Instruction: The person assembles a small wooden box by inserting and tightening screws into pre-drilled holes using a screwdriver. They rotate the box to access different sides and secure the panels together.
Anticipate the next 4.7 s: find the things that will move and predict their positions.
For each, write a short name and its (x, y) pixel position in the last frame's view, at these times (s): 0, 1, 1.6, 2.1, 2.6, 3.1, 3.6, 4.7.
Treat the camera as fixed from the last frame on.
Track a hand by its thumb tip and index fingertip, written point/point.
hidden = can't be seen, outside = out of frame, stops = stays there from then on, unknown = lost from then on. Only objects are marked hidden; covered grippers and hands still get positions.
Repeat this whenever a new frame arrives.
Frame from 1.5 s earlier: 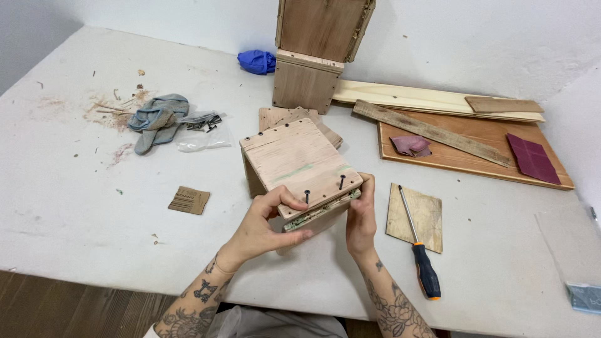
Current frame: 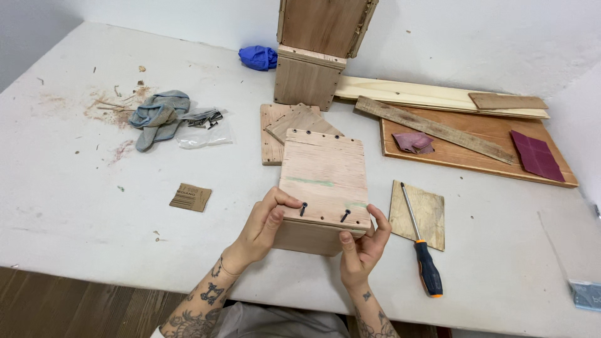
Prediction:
black and orange screwdriver: (421, 243) (421, 243) (421, 243) (421, 243) (421, 243) (421, 243) (421, 243) (499, 252)
left hand: (278, 210)/(299, 205) (305, 237)/(303, 203) (310, 237)/(305, 193) (304, 227)/(306, 196) (299, 227)/(303, 211) (298, 225)/(303, 212) (304, 231)/(301, 214) (305, 226)/(303, 212)
right hand: (345, 232)/(371, 209) (352, 240)/(374, 220) (347, 237)/(380, 212) (346, 237)/(378, 210) (347, 237)/(379, 210) (348, 237)/(376, 208) (348, 239)/(377, 210) (576, 269)/(581, 268)

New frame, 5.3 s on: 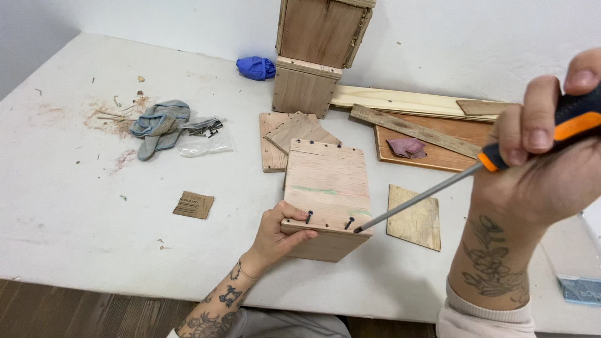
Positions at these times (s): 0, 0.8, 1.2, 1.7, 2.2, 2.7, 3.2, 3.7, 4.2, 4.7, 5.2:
black and orange screwdriver: (488, 159) (441, 150) (436, 141) (429, 140) (421, 150) (405, 152) (424, 156) (427, 151) (436, 153) (421, 164) (417, 160)
right hand: outside/(579, 92) (599, 73)/(549, 32) (550, 59)/(537, 18) (536, 53)/(527, 8) (554, 61)/(515, 13) (466, 55)/(488, 13) (516, 85)/(546, 26) (543, 76)/(553, 28) (524, 73)/(568, 34) (486, 91)/(565, 31) (515, 83)/(543, 21)

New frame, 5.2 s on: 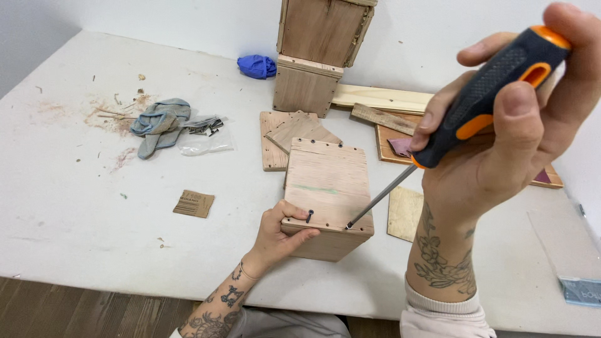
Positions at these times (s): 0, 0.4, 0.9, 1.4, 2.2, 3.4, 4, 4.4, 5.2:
black and orange screwdriver: (422, 160) (424, 179) (436, 166) (433, 165) (437, 166) (439, 166) (436, 188) (428, 161) (434, 153)
right hand: (522, 82)/(552, 19) (568, 133)/(577, 59) (531, 113)/(577, 60) (529, 103)/(578, 51) (583, 118)/(577, 44) (578, 122)/(572, 54) (509, 141)/(554, 114) (545, 110)/(539, 52) (517, 84)/(542, 21)

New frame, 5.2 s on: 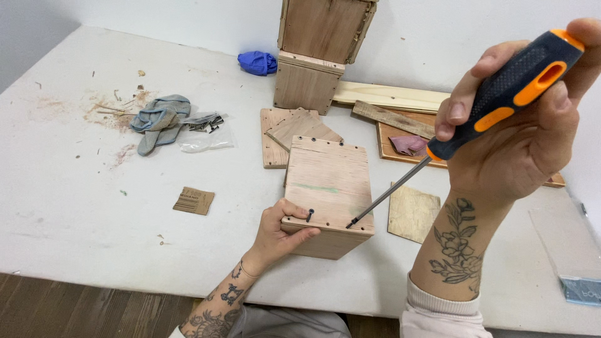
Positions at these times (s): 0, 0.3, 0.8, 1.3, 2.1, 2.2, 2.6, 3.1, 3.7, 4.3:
black and orange screwdriver: (437, 151) (430, 161) (428, 179) (430, 159) (438, 168) (439, 174) (446, 175) (440, 180) (427, 174) (432, 163)
right hand: (524, 80)/(551, 15) (518, 75)/(556, 4) (509, 124)/(533, 64) (519, 70)/(538, 62) (589, 90)/(552, 83) (579, 86)/(534, 100) (583, 111)/outside outside/(558, 108) (563, 75)/(524, 105) (568, 76)/(546, 76)

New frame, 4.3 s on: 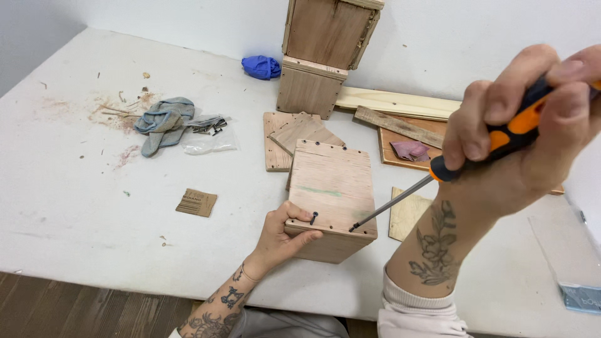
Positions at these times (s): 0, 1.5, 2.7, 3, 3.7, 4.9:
black and orange screwdriver: (439, 170) (437, 165) (445, 199) (427, 164) (427, 171) (464, 156)
left hand: (318, 235)/(307, 220) (318, 236)/(307, 220) (317, 234)/(306, 219) (317, 235)/(307, 220) (318, 234)/(308, 220) (324, 226)/(319, 208)
right hand: (573, 89)/(551, 88) (567, 97)/(548, 56) outside (538, 96)/(558, 24) (543, 115)/(544, 46) (592, 122)/(581, 80)

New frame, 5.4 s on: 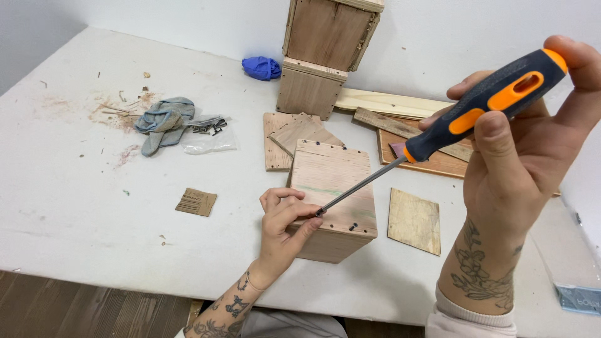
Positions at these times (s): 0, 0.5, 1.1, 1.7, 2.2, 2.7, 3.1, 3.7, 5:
black and orange screwdriver: (412, 151) (411, 158) (404, 157) (406, 160) (396, 164) (371, 165) (374, 173) (374, 169) (392, 162)
left hand: (320, 220)/(321, 213) (318, 221)/(320, 214) (318, 228)/(321, 212) (324, 222)/(322, 215) (325, 224)/(322, 217) (324, 223)/(320, 218) (322, 224)/(320, 216) (326, 232)/(320, 212) (325, 231)/(320, 212)
right hand: (490, 108)/(554, 49) (496, 117)/(556, 51) (505, 111)/(535, 38) (508, 114)/(535, 47) (506, 122)/(522, 45) (417, 123)/(463, 33) (456, 129)/(485, 52) (474, 131)/(486, 63) (475, 112)/(528, 50)

